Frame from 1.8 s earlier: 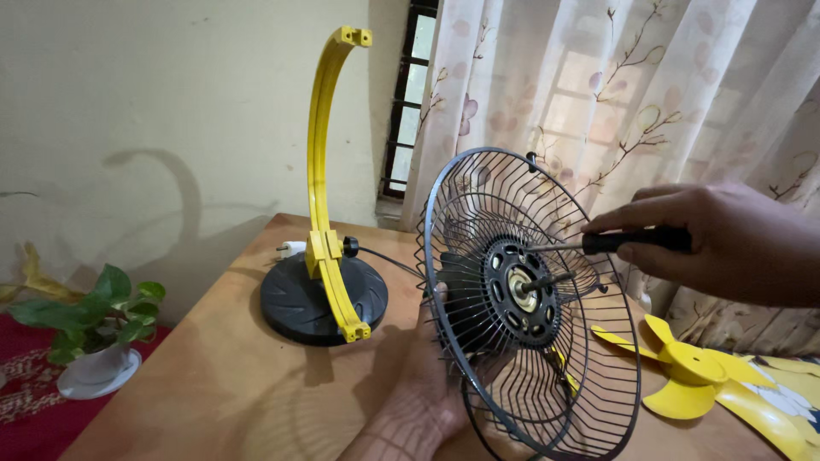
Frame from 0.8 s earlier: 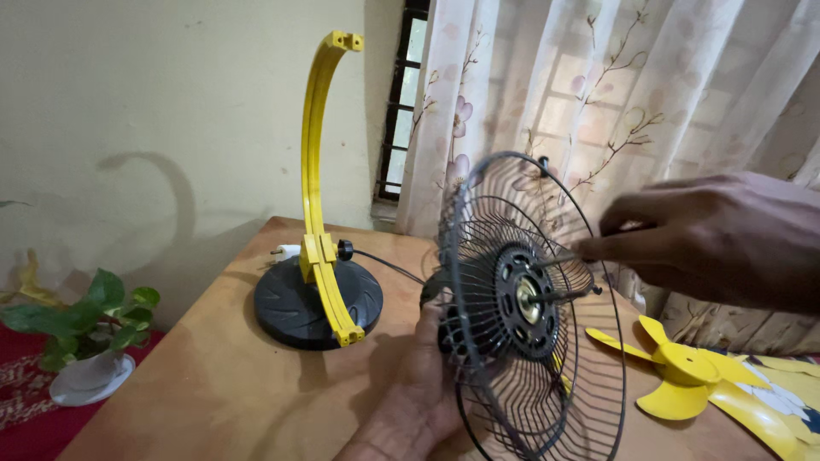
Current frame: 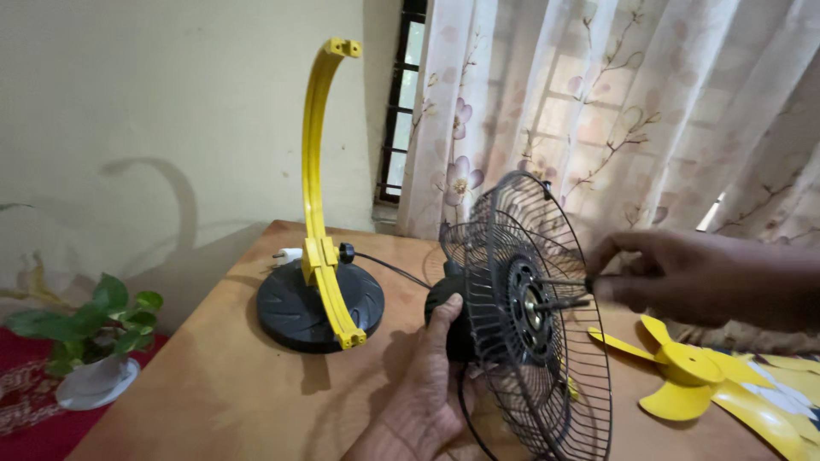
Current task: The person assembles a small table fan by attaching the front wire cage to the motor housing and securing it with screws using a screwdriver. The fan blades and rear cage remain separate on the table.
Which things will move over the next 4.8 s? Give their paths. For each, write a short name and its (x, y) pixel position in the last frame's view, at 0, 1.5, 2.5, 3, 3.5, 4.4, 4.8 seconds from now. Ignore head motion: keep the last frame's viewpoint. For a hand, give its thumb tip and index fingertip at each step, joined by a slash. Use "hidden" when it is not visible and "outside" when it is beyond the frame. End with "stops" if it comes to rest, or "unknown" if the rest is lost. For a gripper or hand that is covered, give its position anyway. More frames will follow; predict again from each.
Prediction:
black fan motor with wire cage: (512, 311) (515, 316) (515, 319) (493, 296) (472, 297) (506, 189) (521, 86)
black-handled screwdriver: (596, 284) (606, 289) (613, 301) (658, 296) (590, 392) (560, 394) (560, 394)
left hand: (458, 303)/(478, 312) (463, 302)/(479, 308) (471, 303)/(487, 311) (432, 292)/(470, 302) (426, 289)/(467, 294) (275, 204)/(333, 199) (373, 206)/(409, 227)
right hand: (609, 288)/(609, 286) (613, 283)/(632, 297) (605, 295)/(603, 310) (657, 318)/(643, 286) (598, 333)/(593, 318) (600, 223)/(594, 224) (634, 82)/(611, 91)

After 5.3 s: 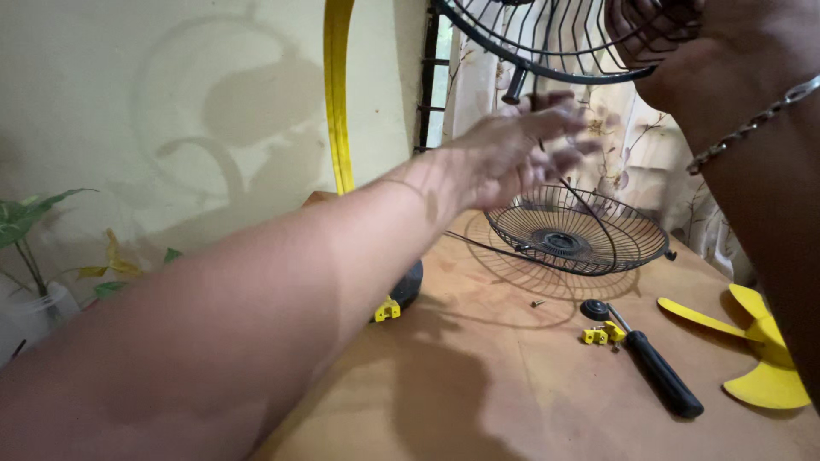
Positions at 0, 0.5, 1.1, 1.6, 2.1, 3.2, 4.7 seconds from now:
black fan motor with wire cage: (564, 23) (582, 38) (534, 129) (442, 167) (394, 150) (388, 186) (407, 178)
yellow curved fan stand with black base: (343, 179) (343, 179) (343, 179) (343, 179) (356, 253) (363, 257) (374, 255)
left hand: (571, 107)/(565, 95) (427, 28)/(467, 36) (417, 107)/(454, 114) (225, 116)/(283, 137) (362, 253)/(376, 252) outside outside/(399, 27)
right hand: outside (735, 34)/(728, 34) (646, 165)/(635, 158) (537, 198)/(528, 193) (491, 186)/(484, 181) (488, 190)/(479, 184) (504, 168)/(494, 165)

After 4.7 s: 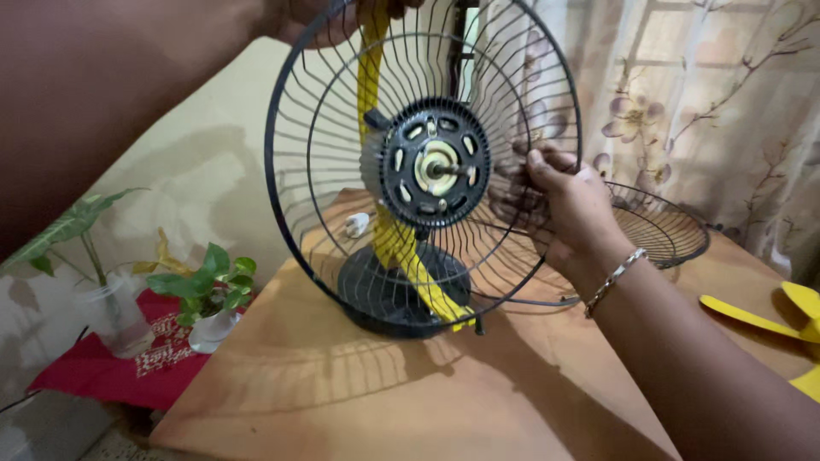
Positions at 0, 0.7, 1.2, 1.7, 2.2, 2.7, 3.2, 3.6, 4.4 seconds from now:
black fan motor with wire cage: (430, 166) (438, 183) (437, 184) (438, 179) (442, 174) (447, 183) stops
yellow curved fan stand with black base: (396, 246) (411, 236) (413, 232) (409, 231) (423, 233) (433, 250) (431, 257) stops
left hand: outside/(421, 8) outside/(442, 10) outside/(442, 6) outside/(448, 4) outside outside outside/(470, 30) outside/(473, 9) outside/(478, 17)
right hand: (532, 155)/(521, 152) (537, 169)/(522, 166) (538, 165)/(527, 167) (542, 162)/(529, 162) (541, 165)/(531, 164) (541, 168)/(537, 165) (533, 174)/(530, 178) (604, 241)/(614, 236) (631, 335)/(624, 315)

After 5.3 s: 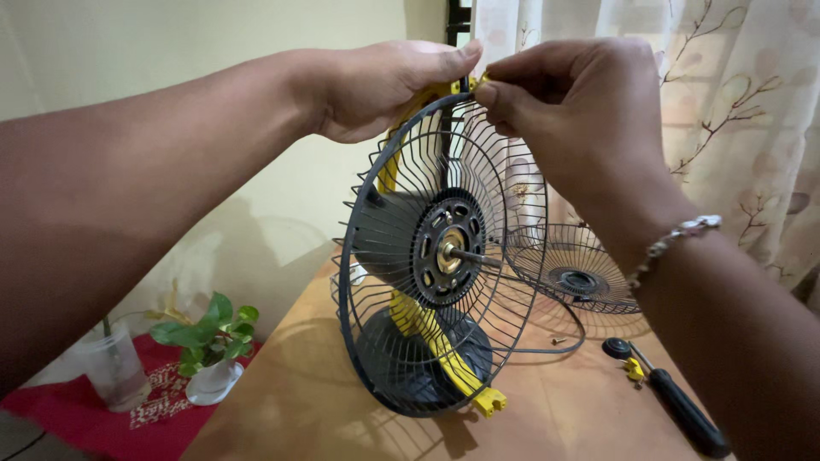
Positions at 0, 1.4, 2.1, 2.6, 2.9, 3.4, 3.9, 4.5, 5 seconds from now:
left hand: (475, 48)/(505, 90) (477, 59)/(502, 97) (482, 58)/(502, 95) (482, 62)/(501, 92) (481, 63)/(495, 85) (485, 64)/(484, 85) (482, 67)/(480, 98) stops
right hand: (483, 88)/(488, 71) (487, 90)/(483, 75) (479, 95)/(483, 79) (482, 92)/(481, 85) (489, 95)/(492, 88) (501, 97)/(503, 87) (510, 89)/(514, 95) (495, 93)/(507, 93) (500, 93)/(491, 77)

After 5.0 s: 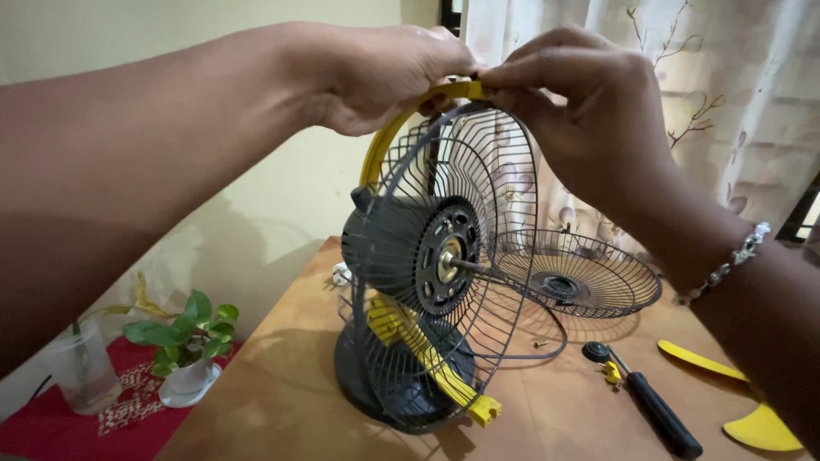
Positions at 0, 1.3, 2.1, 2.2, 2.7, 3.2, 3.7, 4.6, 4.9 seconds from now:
black-handled screwdriver: (653, 405) hidden hidden hidden (656, 395) (756, 165) (663, 104) (673, 75) (650, 71)
small yellow plastic clamp: (477, 90) (486, 94) (491, 90) (492, 89) (491, 87) (495, 93) (491, 92) (494, 98) (499, 96)
left hand: (475, 63)/(472, 95) (490, 74)/(515, 94) (488, 70)/(509, 92) (489, 69)/(508, 96) (488, 65)/(509, 101) (491, 77)/(511, 110) stops
right hand: (496, 92)/(488, 75) (494, 140)/(501, 85) (495, 167)/(506, 82) (506, 175)/(517, 92) (643, 413)/(664, 398) (741, 199)/(722, 158) (633, 130)/(622, 100) (639, 125)/(602, 86) (621, 92)/(613, 73)

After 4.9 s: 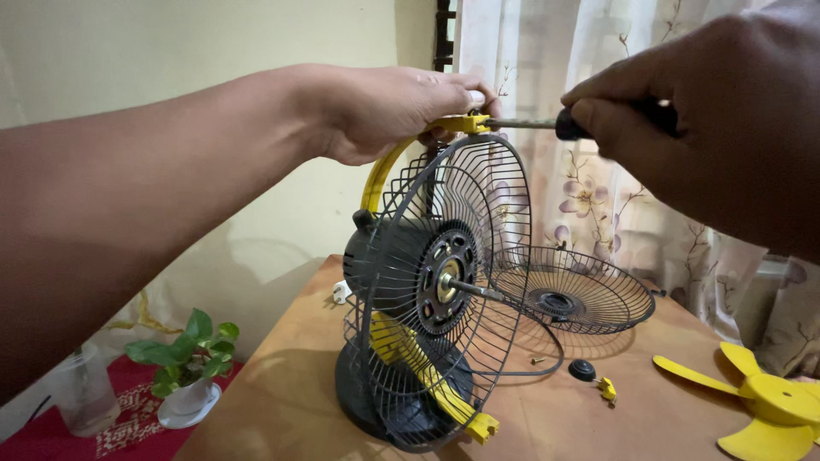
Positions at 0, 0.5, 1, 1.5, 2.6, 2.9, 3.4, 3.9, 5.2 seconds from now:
black-handled screwdriver: (583, 123) (571, 131) (574, 137) (574, 133) (571, 147) (580, 107) (592, 115) (589, 117) (574, 135)
left hand: (469, 103)/(488, 131) (471, 99)/(485, 134) (475, 90)/(490, 138) (471, 85)/(487, 130) (477, 86)/(466, 136) (488, 89)/(483, 129) (476, 129)/(495, 131) (476, 128)/(488, 125) (474, 127)/(482, 122)
right hand: (586, 123)/(580, 105) (581, 136)/(586, 130) (571, 152)/(589, 135) (574, 156)/(586, 121) (575, 186)/(600, 128) (591, 116)/(598, 117) (597, 99)/(606, 82) (606, 124)/(605, 121) (584, 140)/(600, 145)

